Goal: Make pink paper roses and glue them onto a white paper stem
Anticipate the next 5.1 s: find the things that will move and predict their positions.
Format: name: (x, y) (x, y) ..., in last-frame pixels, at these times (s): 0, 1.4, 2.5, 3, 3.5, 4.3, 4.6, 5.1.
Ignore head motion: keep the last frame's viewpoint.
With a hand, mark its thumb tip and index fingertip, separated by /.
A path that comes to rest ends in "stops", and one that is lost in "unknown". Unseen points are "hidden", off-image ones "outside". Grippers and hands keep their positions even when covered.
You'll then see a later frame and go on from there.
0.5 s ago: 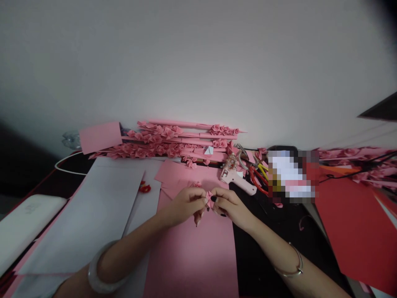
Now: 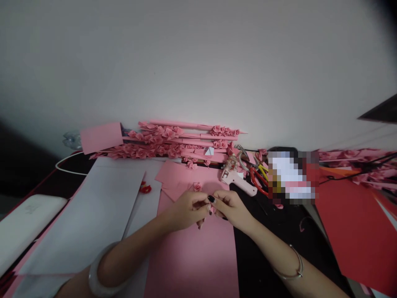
left hand: (208, 211)/(208, 215) (217, 204)/(210, 212) (207, 198)/(202, 208) (211, 199)/(206, 210) (211, 196)/(210, 213) (210, 191)/(209, 205) (218, 201)/(208, 210) (213, 197)/(207, 208)
right hand: (210, 197)/(217, 211) (211, 197)/(220, 212) (214, 197)/(206, 195) (213, 196)/(220, 208) stops

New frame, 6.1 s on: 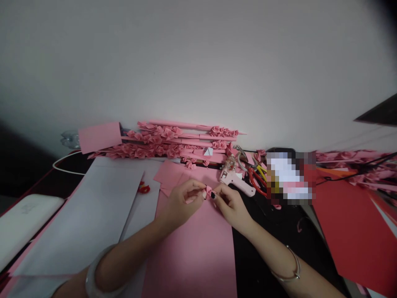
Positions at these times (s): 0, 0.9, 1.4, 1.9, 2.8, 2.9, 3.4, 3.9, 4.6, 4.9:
pink paper rose: (208, 191) (208, 193) (207, 196) (197, 180) (195, 178) (193, 177) (195, 178) (194, 177) (198, 182) (198, 183)
pale pink hot glue gun: (234, 178) (234, 178) (234, 178) (234, 178) (233, 178) (233, 177) (237, 171) (236, 181) (228, 185) (229, 185)
left hand: (206, 195)/(208, 191) (208, 196)/(212, 193) (209, 200)/(211, 196) (200, 184)/(199, 178) (198, 181)/(196, 174) (197, 179)/(194, 171) (198, 181)/(196, 175) (196, 180)/(195, 173) (199, 186)/(201, 180) (199, 186)/(202, 180)
right hand: (212, 193)/(215, 202) (213, 198)/(215, 205) (212, 198)/(217, 209) (218, 191)/(217, 201) (236, 188)/(237, 173) (236, 187)/(238, 173) (237, 186)/(233, 179) (230, 192)/(226, 186) (226, 194)/(231, 200) (227, 194)/(234, 205)

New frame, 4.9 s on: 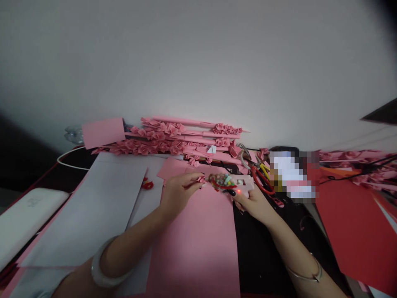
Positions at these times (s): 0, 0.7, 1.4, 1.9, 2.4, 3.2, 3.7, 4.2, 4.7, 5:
right hand: (230, 191)/(238, 202) (228, 193)/(228, 193) (230, 193)/(227, 188) (230, 192)/(226, 186) (230, 193)/(227, 190) (231, 193)/(227, 188) (232, 193)/(228, 191) (231, 193)/(227, 187) (233, 191)/(228, 183) (233, 192)/(231, 191)

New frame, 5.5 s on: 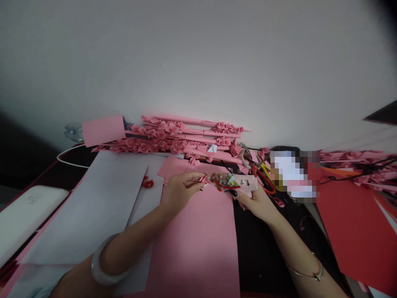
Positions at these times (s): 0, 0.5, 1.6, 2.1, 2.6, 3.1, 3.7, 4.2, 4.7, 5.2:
pink paper rose: (204, 180) (204, 180) (199, 174) (204, 180) (212, 196) stops
pale pink hot glue gun: (236, 182) (234, 183) (229, 178) (230, 178) (234, 180) stops
left hand: (205, 184)/(206, 178) (205, 185)/(206, 178) (202, 178)/(201, 173) (206, 182)/(204, 178) (213, 201)/(214, 196) (213, 202)/(215, 196) (213, 202)/(216, 195) (214, 204)/(218, 198) (215, 197)/(219, 196) (215, 200)/(219, 200)
right hand: (232, 192)/(231, 190) (232, 192)/(232, 194) (234, 189)/(231, 176) (234, 187)/(234, 170) (220, 199)/(216, 196) (219, 198)/(216, 198) (220, 197)/(216, 196) (220, 197)/(217, 197) (222, 196)/(218, 194) (220, 199)/(218, 198)

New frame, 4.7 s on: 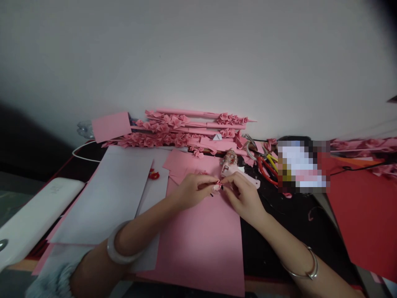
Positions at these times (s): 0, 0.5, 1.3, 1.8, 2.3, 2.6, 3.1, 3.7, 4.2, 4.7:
left hand: (219, 188)/(223, 187) (219, 190)/(223, 190) (219, 194)/(223, 194) (218, 193)/(222, 194) (217, 192)/(220, 197) (217, 192)/(221, 197) (216, 192)/(220, 198) (219, 194)/(220, 192) (216, 186)/(216, 184) (217, 187)/(217, 185)
right hand: (226, 187)/(222, 185) (224, 190)/(222, 188) (224, 194)/(221, 191) (225, 193)/(223, 192) (224, 193)/(224, 194) (224, 193)/(223, 194) (223, 193)/(223, 194) (224, 191)/(220, 190) (277, 158)/(290, 146) (288, 165)/(303, 156)

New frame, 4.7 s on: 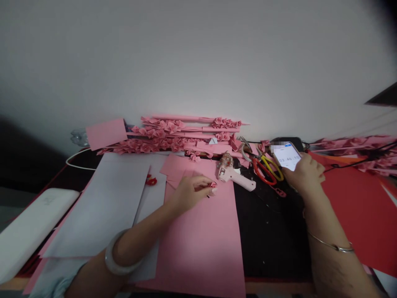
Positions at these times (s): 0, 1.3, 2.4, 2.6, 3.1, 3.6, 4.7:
pink paper rose: (213, 185) (216, 191) (217, 192) (221, 187) (223, 184) (223, 184) (216, 192)
pink paper rose: (200, 177) (200, 177) (200, 177) (200, 177) (201, 178) (195, 168) (187, 157)
left hand: (214, 190)/(214, 188) (218, 196)/(222, 199) (219, 197)/(225, 198) (210, 183)/(215, 179) (202, 180)/(206, 176) (195, 170)/(198, 161) (216, 198)/(219, 190)
right hand: (282, 165)/(295, 156) (224, 194)/(219, 194) (226, 192)/(222, 195) (229, 189)/(225, 192) (232, 185)/(229, 187) (232, 185)/(229, 186) (225, 192)/(221, 195)

